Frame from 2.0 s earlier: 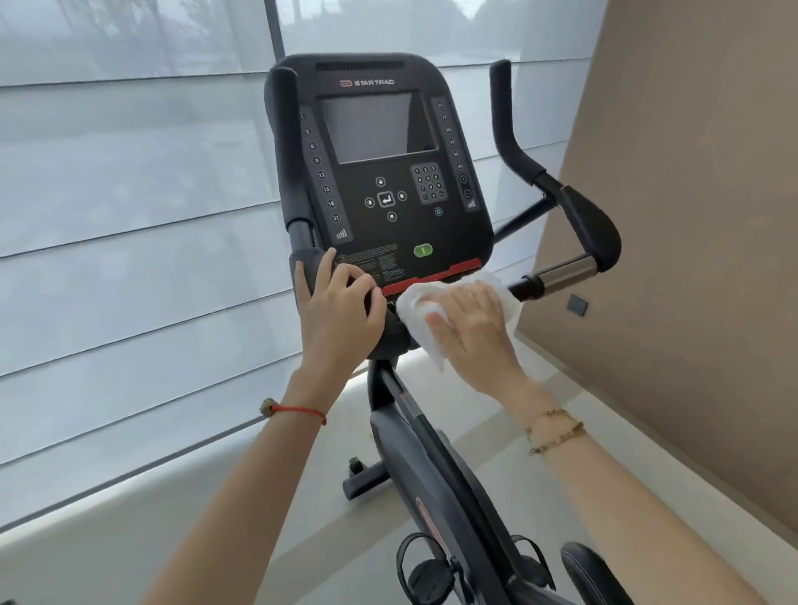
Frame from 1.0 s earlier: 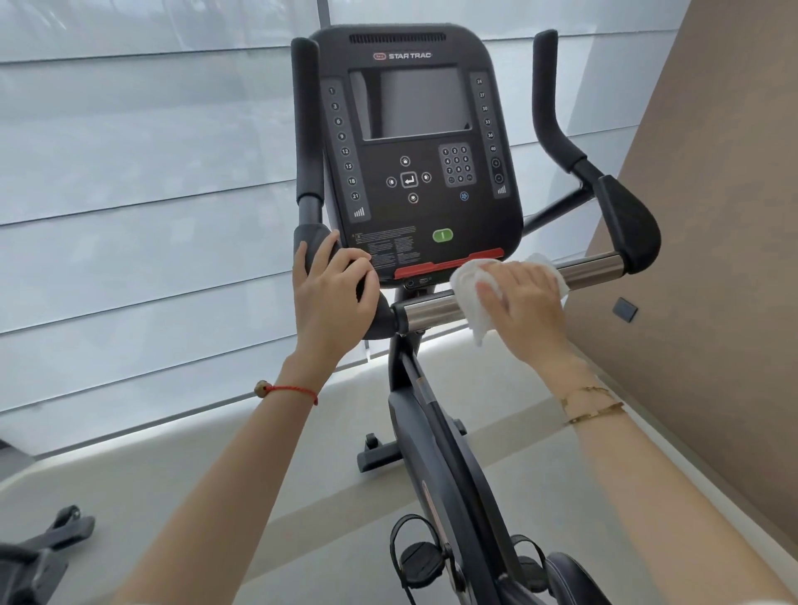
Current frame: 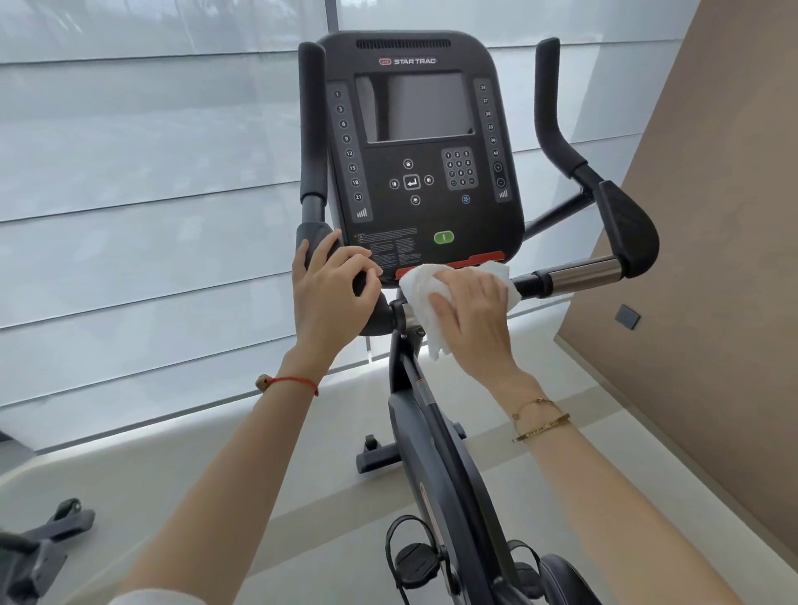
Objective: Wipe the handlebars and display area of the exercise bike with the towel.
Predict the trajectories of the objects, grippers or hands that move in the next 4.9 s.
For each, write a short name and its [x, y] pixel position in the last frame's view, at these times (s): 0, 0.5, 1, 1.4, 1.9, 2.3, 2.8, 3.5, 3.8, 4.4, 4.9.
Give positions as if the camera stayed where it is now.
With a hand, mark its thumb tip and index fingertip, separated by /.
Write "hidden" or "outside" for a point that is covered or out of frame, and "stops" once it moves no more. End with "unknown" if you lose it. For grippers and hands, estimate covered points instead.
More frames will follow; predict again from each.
white towel: [444, 296] [494, 457] outside outside outside outside outside [717, 168] [616, 84] [541, 102] [536, 138]
left hand: [368, 268]/[375, 275] [347, 431]/[355, 408] outside outside outside outside outside [681, 208]/[668, 198] [597, 213]/[587, 208] [577, 223]/[560, 224] [567, 232]/[548, 235]
right hand: [432, 290]/[439, 281] [492, 444]/[487, 418] outside outside outside outside outside [738, 147]/[719, 138] [636, 67]/[627, 52] [544, 88]/[541, 71] [547, 112]/[520, 117]

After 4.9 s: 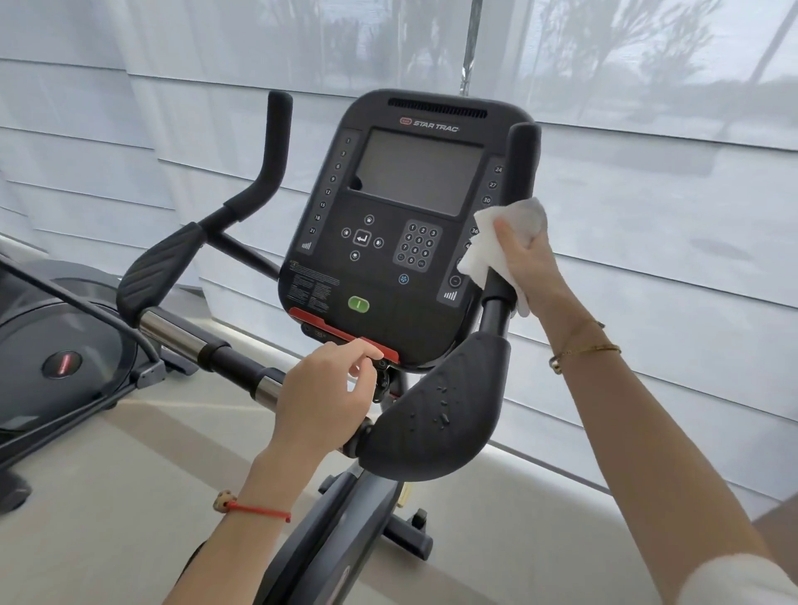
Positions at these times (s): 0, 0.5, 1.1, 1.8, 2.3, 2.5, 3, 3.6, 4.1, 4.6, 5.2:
white towel: [501, 244] [520, 149] [508, 222] [500, 248] [520, 140] [516, 155] [510, 256] [431, 397] [409, 389] [458, 345] [450, 368]
left hand: [371, 361]/[375, 354] [372, 362]/[376, 357] [369, 361]/[373, 356] [367, 360]/[374, 355] [368, 361]/[372, 357] [367, 359]/[370, 354] [365, 357]/[374, 354] [299, 371]/[305, 393] [297, 372]/[293, 405] stops
right hand: [488, 212]/[515, 215] [498, 141]/[548, 124] [490, 216]/[529, 201] [490, 236]/[497, 237] [501, 149]/[559, 121] [495, 158]/[551, 138] [504, 246]/[538, 238] [428, 426]/[408, 395] [394, 400]/[410, 366] [464, 353]/[467, 330] [456, 371]/[458, 343]

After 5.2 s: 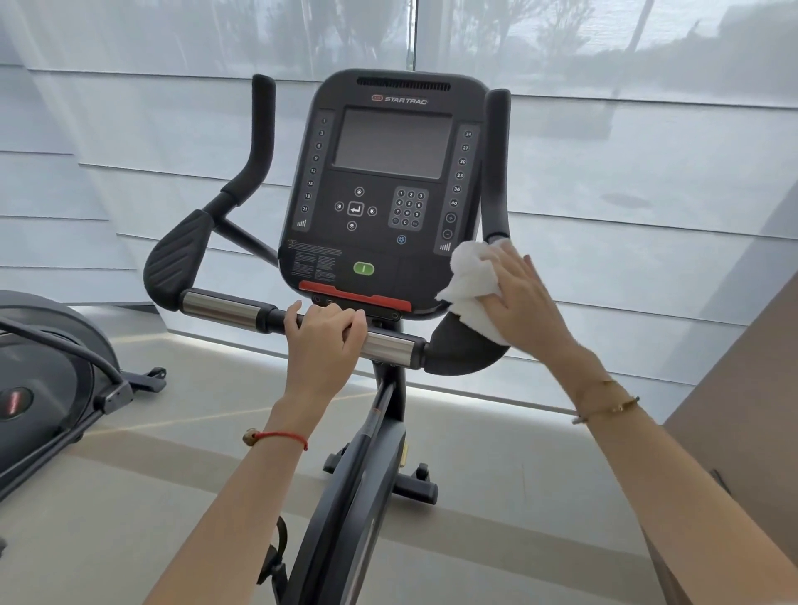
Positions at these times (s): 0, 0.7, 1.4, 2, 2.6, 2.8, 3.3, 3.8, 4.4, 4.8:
white towel: [476, 287] [416, 338] [350, 330] [429, 339] [466, 298] [473, 313] [475, 304] [480, 265] [480, 285] [466, 321]
left hand: [353, 314]/[352, 340] [319, 309]/[322, 326] [304, 304]/[314, 324] [345, 317]/[356, 325] [356, 321]/[362, 332] [358, 320]/[362, 331] [360, 320]/[364, 331] [358, 319]/[364, 332] [358, 319]/[361, 332] [355, 318]/[361, 318]
right hand: [485, 285]/[476, 268] [384, 353]/[394, 319] [322, 324]/[334, 299] [442, 356]/[419, 323] [456, 314]/[448, 297] [472, 327]/[459, 295] [472, 318]/[455, 297] [485, 268]/[473, 255] [485, 289]/[473, 264] [456, 326]/[440, 309]

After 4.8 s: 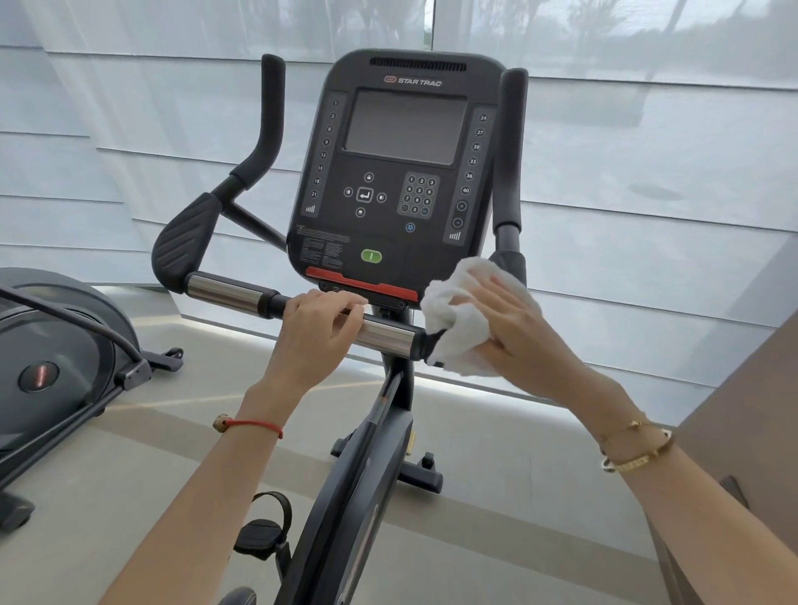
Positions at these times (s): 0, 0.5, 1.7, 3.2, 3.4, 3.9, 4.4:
white towel: [469, 314] [361, 323] [410, 329] [476, 319] [473, 284] [479, 323] [482, 261]
left hand: [356, 307]/[363, 308] [288, 296]/[298, 307] [310, 294]/[327, 298] [366, 308]/[369, 329] stops
right hand: [457, 319]/[443, 300] [336, 326]/[348, 289] [434, 351]/[402, 315] [477, 330]/[450, 306] [494, 288]/[463, 264] [481, 339]/[462, 305] [502, 269]/[475, 250]

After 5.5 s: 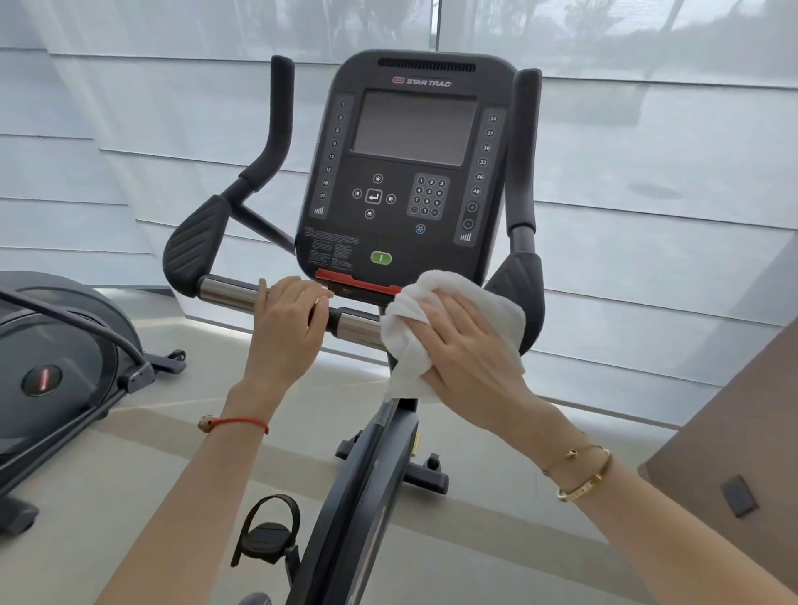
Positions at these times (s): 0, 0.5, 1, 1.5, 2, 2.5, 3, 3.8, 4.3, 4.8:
white towel: [441, 329] [398, 335] [349, 324] [411, 330] [479, 280] [489, 297] [500, 313] [502, 306] [446, 325] [338, 322]
left hand: [319, 299]/[326, 302] [302, 301]/[315, 311] [300, 299]/[311, 306] [335, 309]/[350, 308] [400, 313]/[411, 311] [403, 322]/[404, 338] [400, 321]/[402, 338] [400, 322]/[405, 335] [300, 299]/[308, 288] [282, 320]/[291, 290]
right hand: [417, 351]/[411, 311] [383, 345]/[381, 303] [325, 306]/[345, 306] [446, 349]/[404, 328] [489, 297]/[473, 258] [508, 311]/[489, 287] [507, 326]/[481, 309] [504, 325]/[482, 306] [417, 351]/[412, 308] [332, 321]/[333, 298]

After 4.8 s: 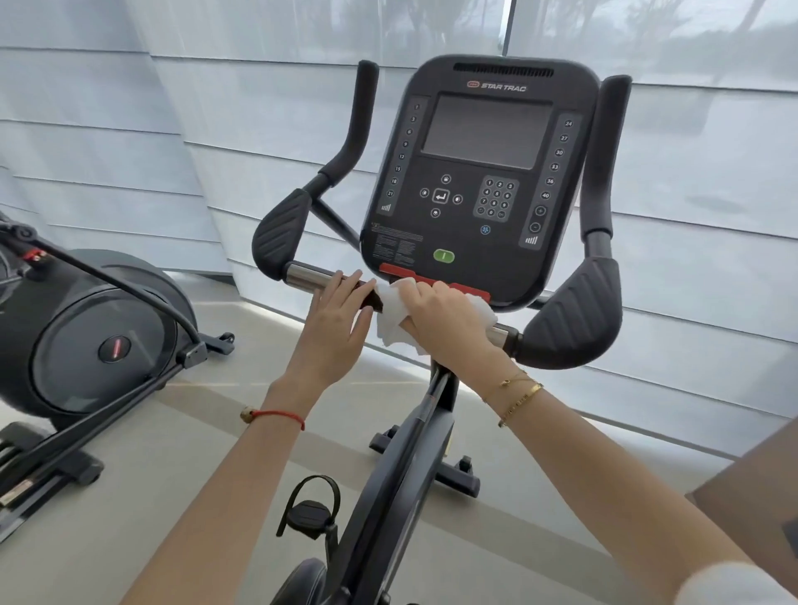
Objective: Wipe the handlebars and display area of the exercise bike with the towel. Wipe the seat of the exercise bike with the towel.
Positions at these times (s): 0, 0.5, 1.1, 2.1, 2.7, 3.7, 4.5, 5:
white towel: [411, 314] [464, 409] outside outside outside outside outside outside
left hand: [363, 308]/[371, 280] [332, 455]/[345, 434] outside [151, 573]/[178, 564] [253, 593]/[284, 587] [291, 594]/[319, 599] [297, 603]/[317, 600] [290, 597]/[318, 600]
right hand: [406, 313]/[409, 291] [464, 432]/[452, 407] outside outside outside outside outside outside

